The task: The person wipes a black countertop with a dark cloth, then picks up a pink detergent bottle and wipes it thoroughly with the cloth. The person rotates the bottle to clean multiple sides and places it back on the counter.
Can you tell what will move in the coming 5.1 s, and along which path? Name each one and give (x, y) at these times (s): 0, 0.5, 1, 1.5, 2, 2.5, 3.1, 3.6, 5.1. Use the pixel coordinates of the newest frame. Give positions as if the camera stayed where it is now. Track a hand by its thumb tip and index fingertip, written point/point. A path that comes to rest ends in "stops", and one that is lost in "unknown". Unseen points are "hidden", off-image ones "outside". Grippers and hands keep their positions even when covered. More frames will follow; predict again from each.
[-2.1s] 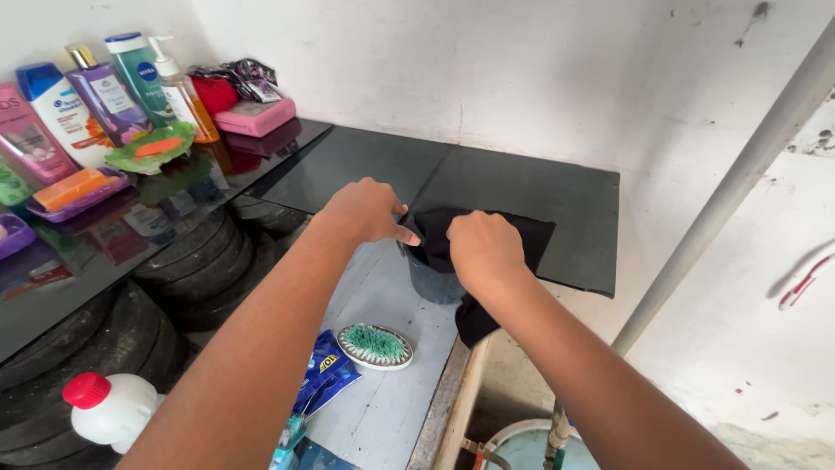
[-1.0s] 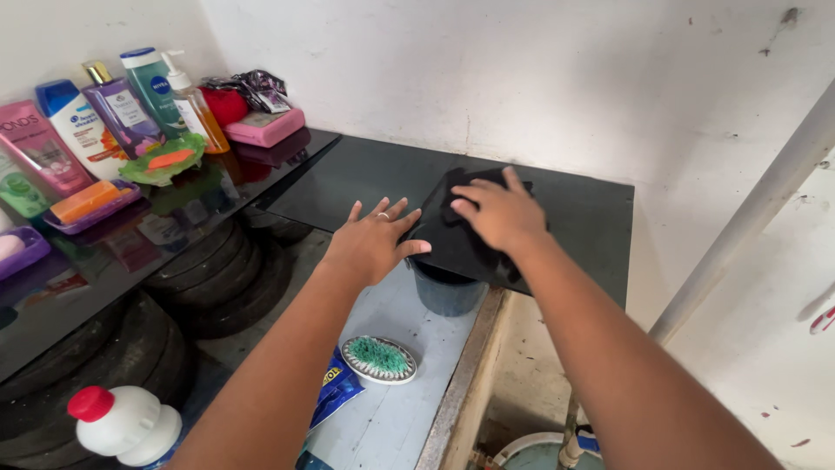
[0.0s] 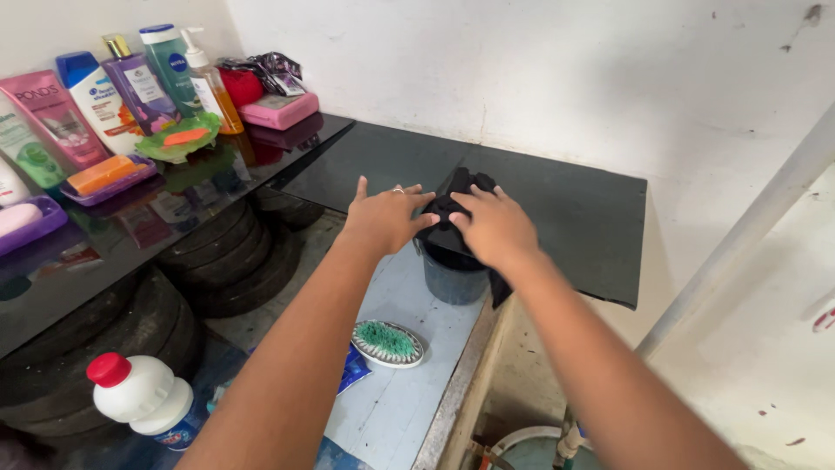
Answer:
black cloth: (463, 215) (412, 184) (391, 158) (370, 161) (463, 197) (380, 151) (464, 197) (428, 223) (445, 223)
left hand: (433, 220)/(428, 196) (353, 216)/(342, 178) (329, 222)/(330, 195) (344, 219)/(325, 202) (346, 219)/(323, 204) (351, 222)/(325, 202) (353, 220)/(327, 193) (370, 218)/(328, 188) (351, 212)/(350, 207)
right hand: (455, 216)/(459, 193) (399, 201)/(398, 179) (382, 170)/(387, 151) (362, 181)/(355, 164) (445, 188)/(433, 173) (366, 166)/(369, 146) (456, 179)/(448, 162) (416, 218)/(403, 202) (419, 212)/(403, 200)

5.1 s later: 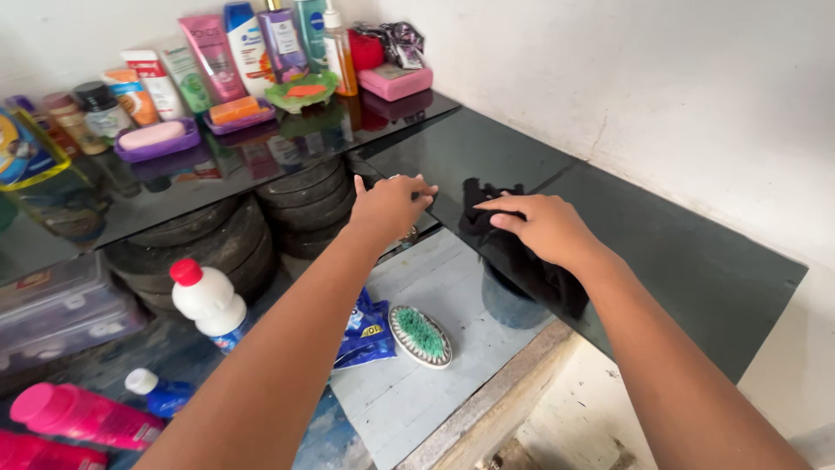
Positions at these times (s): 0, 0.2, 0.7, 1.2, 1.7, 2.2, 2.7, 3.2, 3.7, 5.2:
black cloth: (515, 242) (503, 269) (374, 266) (268, 313) (234, 323) (263, 333) (257, 329) (174, 365) (209, 362) (353, 202)
pink detergent bottle: (94, 418) (94, 418) (94, 418) (94, 418) (94, 418) (94, 418) (94, 418) (94, 418) (94, 429) (295, 164)
left hand: (426, 201)/(427, 195) (397, 228)/(435, 190) (286, 206)/(310, 222) (197, 267)/(196, 265) (153, 288)/(153, 276) (138, 301)/(139, 283) (62, 362)/(66, 340) (63, 422)/(60, 354) (126, 393)/(90, 356) (246, 108)/(263, 131)
right hand: (491, 222)/(479, 204) (448, 247)/(430, 234) (345, 214)/(338, 205) (287, 244)/(287, 258) (237, 261)/(245, 258) (259, 306)/(239, 266) (238, 266)/(238, 249) (143, 278)/(140, 289) (212, 292)/(186, 281) (340, 224)/(350, 159)

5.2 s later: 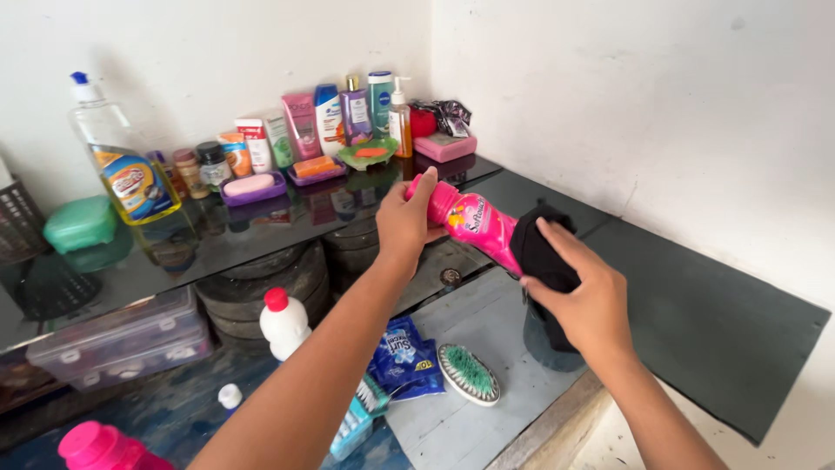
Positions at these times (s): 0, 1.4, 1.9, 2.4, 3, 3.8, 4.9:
black cloth: (543, 261) (555, 190) (572, 180) (581, 178) (587, 172) (599, 195) (561, 230)
pink detergent bottle: (472, 221) (520, 197) (529, 192) (535, 194) (527, 196) stops
left hand: (432, 170)/(433, 189) (488, 188)/(474, 203) (493, 199)/(484, 198) (496, 212)/(489, 197) (497, 213)/(492, 199) (486, 220)/(486, 193) (485, 220)/(492, 190)
right hand: (523, 281)/(544, 219) (550, 197)/(544, 177) (565, 187)/(565, 171) (568, 182)/(564, 167) (555, 195)/(538, 180) (556, 199)/(536, 185) (560, 193)/(552, 176)

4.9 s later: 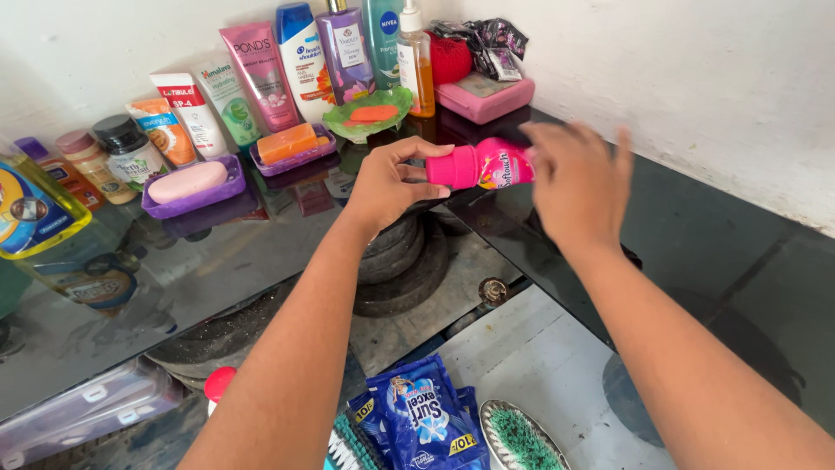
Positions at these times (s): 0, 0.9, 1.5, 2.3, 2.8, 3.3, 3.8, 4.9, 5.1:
black cloth: (541, 209) (536, 154) (540, 210) (576, 161) (591, 174) (553, 203) (536, 188) (590, 158) (534, 210)
pink detergent bottle: (493, 164) (481, 160) (490, 165) (478, 178) (487, 168) (498, 169) (495, 170) (491, 174) (498, 169)
left hand: (442, 196)/(449, 155) (429, 187)/(435, 145) (439, 191)/(443, 147) (439, 202)/(447, 148) (436, 193)/(448, 139) (446, 179)/(445, 143) (446, 190)/(448, 151) stops
right hand: (541, 158)/(530, 133) (519, 177)/(505, 154) (535, 160)/(524, 142) (494, 183)/(481, 153) (504, 160)/(508, 143) (563, 135)/(563, 140) (539, 140)/(543, 146) (500, 170)/(490, 152) (522, 151)/(522, 145)

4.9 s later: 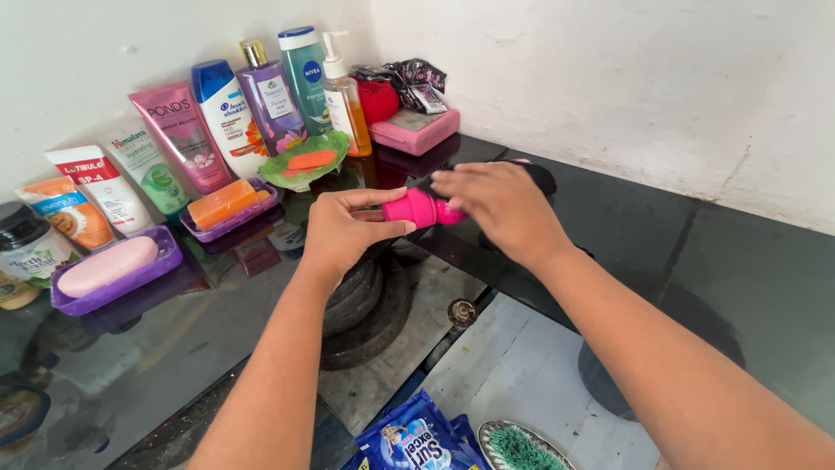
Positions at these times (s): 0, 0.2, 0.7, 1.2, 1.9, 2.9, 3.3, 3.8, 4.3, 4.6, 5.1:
black cloth: (532, 180) (490, 234) (489, 236) (518, 203) (495, 209) (486, 183) (513, 181) (462, 182) (482, 177) (496, 213) (498, 209)
pink detergent bottle: (444, 208) (449, 201) (446, 201) (456, 193) (449, 195) (417, 201) (420, 200) (433, 193) (407, 192) (446, 191) (447, 199)
left hand: (406, 233)/(401, 194) (406, 231)/(401, 192) (405, 231)/(398, 189) (402, 235)/(398, 186) (400, 237)/(398, 191) (394, 228)/(388, 186) (389, 220)/(386, 180) (385, 218)/(387, 174) (383, 215)/(384, 173) (385, 219)/(389, 177) (402, 227)/(396, 192)
right hand: (454, 202)/(440, 187) (469, 182)/(466, 176) (465, 182)/(463, 176) (534, 138)/(530, 145) (494, 160)/(490, 153) (448, 221)/(432, 201) (442, 211)/(426, 192) (457, 184)/(453, 161) (441, 217)/(426, 204) (489, 163)/(488, 154) (486, 161)/(486, 158)

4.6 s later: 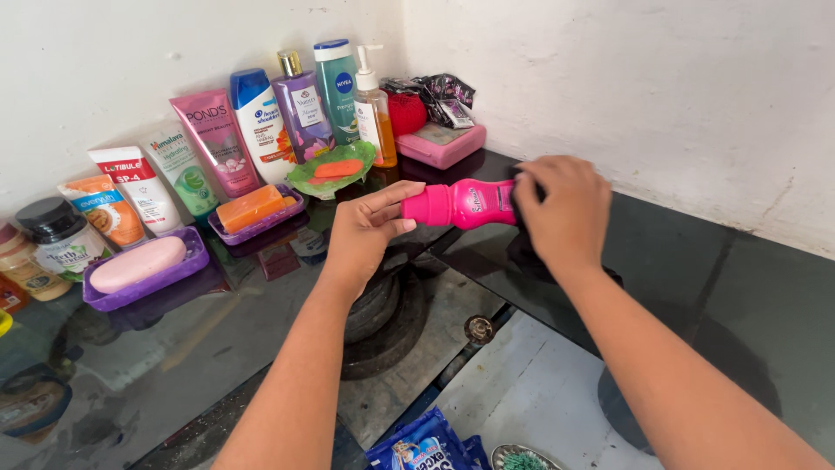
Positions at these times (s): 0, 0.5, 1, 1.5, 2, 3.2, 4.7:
black cloth: (524, 228) (526, 225) (514, 207) (559, 203) (547, 229) (492, 199) (569, 232)
pink detergent bottle: (475, 204) (476, 212) (468, 210) (471, 218) (492, 205) (456, 204) (463, 204)
left hand: (412, 228)/(419, 187) (430, 238)/(424, 202) (435, 239)/(428, 199) (425, 252)/(427, 211) (428, 245)/(420, 202) (426, 240)/(416, 203) (411, 244)/(409, 201)
right hand: (520, 178)/(519, 169) (517, 176)/(517, 173) (485, 199)/(484, 185) (491, 192)/(486, 180) (563, 170)/(561, 175) (478, 227)/(474, 214) (489, 198)/(478, 178)

